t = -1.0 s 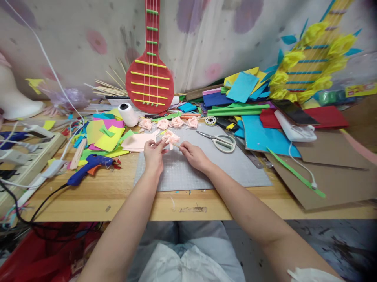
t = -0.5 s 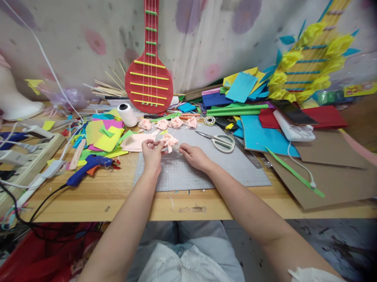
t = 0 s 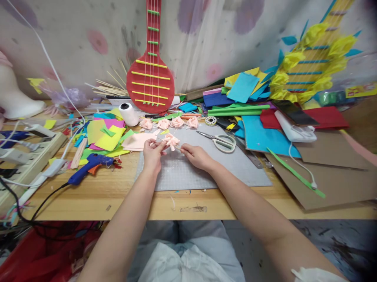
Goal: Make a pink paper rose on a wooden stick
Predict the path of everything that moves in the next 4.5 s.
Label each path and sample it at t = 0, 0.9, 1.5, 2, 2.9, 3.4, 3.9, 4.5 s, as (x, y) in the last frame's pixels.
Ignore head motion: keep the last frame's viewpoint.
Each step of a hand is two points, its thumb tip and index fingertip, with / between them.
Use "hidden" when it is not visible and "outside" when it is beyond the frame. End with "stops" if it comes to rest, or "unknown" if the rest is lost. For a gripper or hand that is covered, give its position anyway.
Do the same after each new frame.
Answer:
pink paper rose: (171, 141) (156, 137) (173, 141) (180, 143) (179, 145) (174, 137) (169, 136) (174, 136)
thin wooden stick: (177, 147) (183, 140) (177, 145) (183, 136) (166, 151) (170, 147) (175, 145) (178, 146)
left hand: (167, 141)/(154, 141) (152, 138)/(144, 141) (169, 142)/(161, 141) (173, 143)/(167, 141) (178, 141)/(174, 143) (169, 142)/(162, 140) (164, 141)/(159, 138) (175, 144)/(164, 134)
right hand: (181, 151)/(182, 155) (188, 147)/(190, 146) (176, 153)/(180, 148) (182, 145)/(183, 145) (180, 157)/(178, 157) (176, 151)/(176, 149) (180, 147)/(183, 154) (181, 148)/(180, 154)

